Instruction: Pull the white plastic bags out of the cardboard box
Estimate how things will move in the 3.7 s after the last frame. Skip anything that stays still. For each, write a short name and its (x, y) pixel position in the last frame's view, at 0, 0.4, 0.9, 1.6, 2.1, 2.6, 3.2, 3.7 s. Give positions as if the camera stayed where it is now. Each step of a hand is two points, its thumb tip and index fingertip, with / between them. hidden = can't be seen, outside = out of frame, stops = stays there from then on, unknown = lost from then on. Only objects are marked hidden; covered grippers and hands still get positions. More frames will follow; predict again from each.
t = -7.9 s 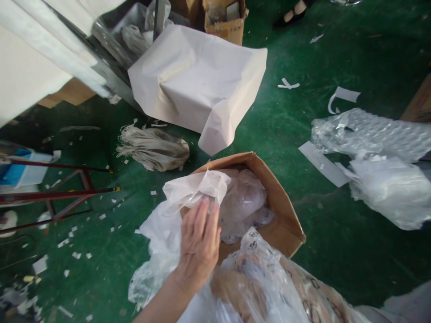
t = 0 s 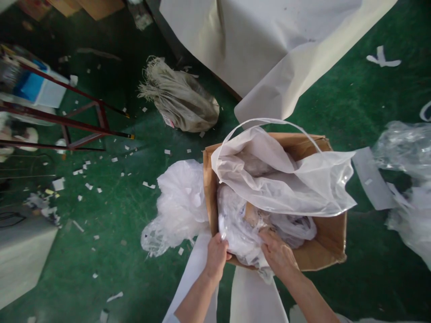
clear plastic bag of brown and white pieces: (246, 229) (246, 231) (238, 226) (236, 225) (238, 227) (233, 229) (231, 227) (239, 237)
small white crumpled sheet: hidden hidden hidden hidden hidden (239, 222) (245, 221) (256, 231)
left hand: (228, 244)/(231, 240) (222, 243)/(222, 226) (218, 213)/(222, 212) (211, 210)/(214, 210) (208, 218)/(210, 219) (207, 220)/(210, 221) (210, 222)/(212, 215) (238, 231)/(239, 236)
right hand: (267, 243)/(257, 235) (267, 242)/(263, 247) (242, 224)/(240, 222) (246, 213)/(242, 218) (235, 241)/(229, 239) (248, 223)/(245, 227) (255, 221)/(250, 219) unknown

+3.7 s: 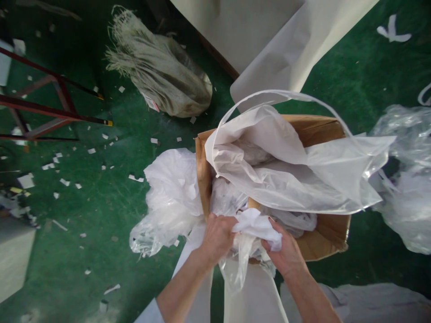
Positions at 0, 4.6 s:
clear plastic bag of brown and white pieces: (239, 235) (257, 245)
small white crumpled sheet: (257, 227) (247, 240)
left hand: (237, 229)/(239, 234) (241, 245)/(228, 213)

